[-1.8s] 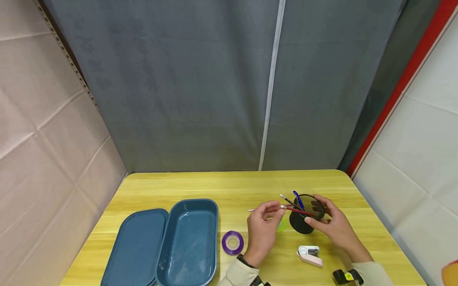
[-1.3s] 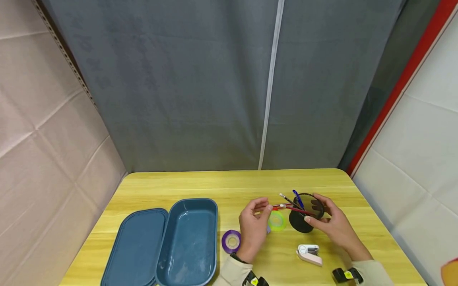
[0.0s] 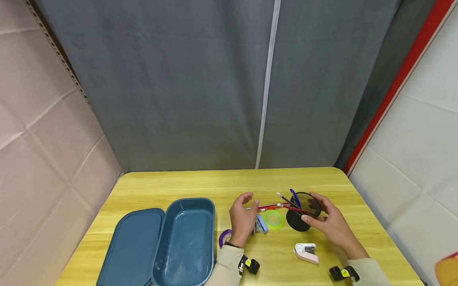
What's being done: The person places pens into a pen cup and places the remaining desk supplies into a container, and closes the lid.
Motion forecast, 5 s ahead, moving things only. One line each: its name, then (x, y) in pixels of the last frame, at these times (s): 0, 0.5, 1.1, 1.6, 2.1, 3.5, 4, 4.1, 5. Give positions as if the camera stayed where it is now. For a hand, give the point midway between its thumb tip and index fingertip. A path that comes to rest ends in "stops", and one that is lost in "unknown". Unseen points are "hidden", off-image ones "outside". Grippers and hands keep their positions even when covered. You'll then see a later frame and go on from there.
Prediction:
left hand: (256, 198) (256, 202) (257, 206) (255, 209) (255, 210) (254, 208) (255, 203) (254, 202) (254, 192)

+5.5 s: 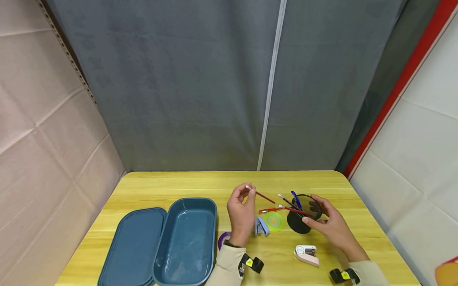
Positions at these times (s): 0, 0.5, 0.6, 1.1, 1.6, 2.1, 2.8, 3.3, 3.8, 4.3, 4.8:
red pencil with white eraser: (261, 195) (261, 189) (261, 187) (272, 187) (293, 199) (305, 210) (307, 213) (306, 213) (301, 212) stops
left hand: (254, 188) (251, 180) (251, 179) (260, 180) (284, 192) (303, 202) (306, 206) (302, 204) (298, 201) (290, 197) (275, 190)

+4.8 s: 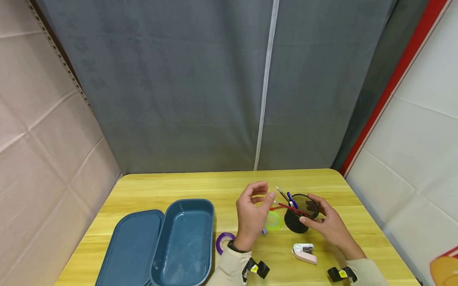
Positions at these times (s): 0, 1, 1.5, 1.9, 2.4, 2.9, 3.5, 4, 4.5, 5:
red capped pen: (273, 208) (273, 208) (273, 208) (273, 208) (273, 208) (275, 202) (273, 203) (274, 202) (273, 199) (273, 196)
left hand: (272, 189) (267, 196) (266, 198) (267, 203) (266, 207) (264, 209) (264, 210) (262, 208) stops

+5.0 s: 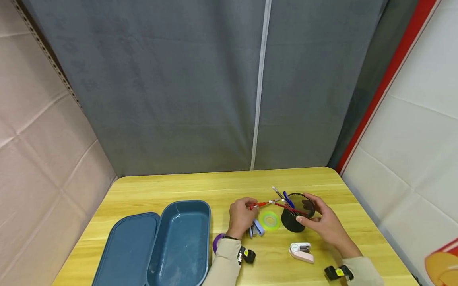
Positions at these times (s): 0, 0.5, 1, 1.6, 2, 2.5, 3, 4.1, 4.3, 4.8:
red capped pen: (264, 203) (262, 198) (262, 196) (258, 192) (256, 189) (257, 186) (268, 187) (290, 200) (291, 202) (295, 212)
left hand: (258, 206) (258, 199) (257, 193) (253, 184) (251, 181) (248, 177) (260, 181) (286, 197) (289, 198) (291, 200)

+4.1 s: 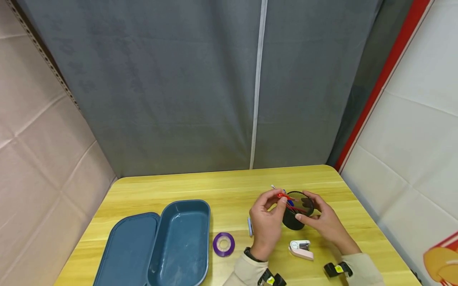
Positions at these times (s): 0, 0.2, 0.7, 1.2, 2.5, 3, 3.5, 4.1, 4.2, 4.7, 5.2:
red capped pen: (289, 199) (290, 200) (294, 210) stops
left hand: (285, 195) (288, 197) (290, 198) (287, 197) (266, 197) (251, 202) (224, 207) (196, 215) (191, 216) (163, 220) (157, 229)
right hand: (301, 204) (301, 204) (301, 203) (301, 203) (301, 203) (305, 202) (312, 198) (302, 201) (299, 203) (284, 212) (267, 225)

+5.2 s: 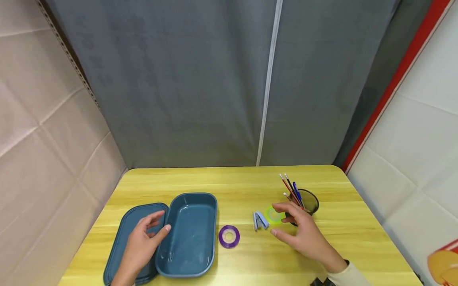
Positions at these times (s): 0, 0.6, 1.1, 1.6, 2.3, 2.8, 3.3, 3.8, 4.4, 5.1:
small light blue stapler: (260, 220) (260, 220) (260, 220) (260, 219) (260, 221) (260, 222) (259, 222) (260, 221) (252, 216) (237, 214)
left hand: (166, 219) (169, 228) stops
right hand: (272, 219) (255, 219) (254, 225) (254, 225) (253, 225) (254, 226) (254, 226) (254, 224) (247, 219) (233, 219)

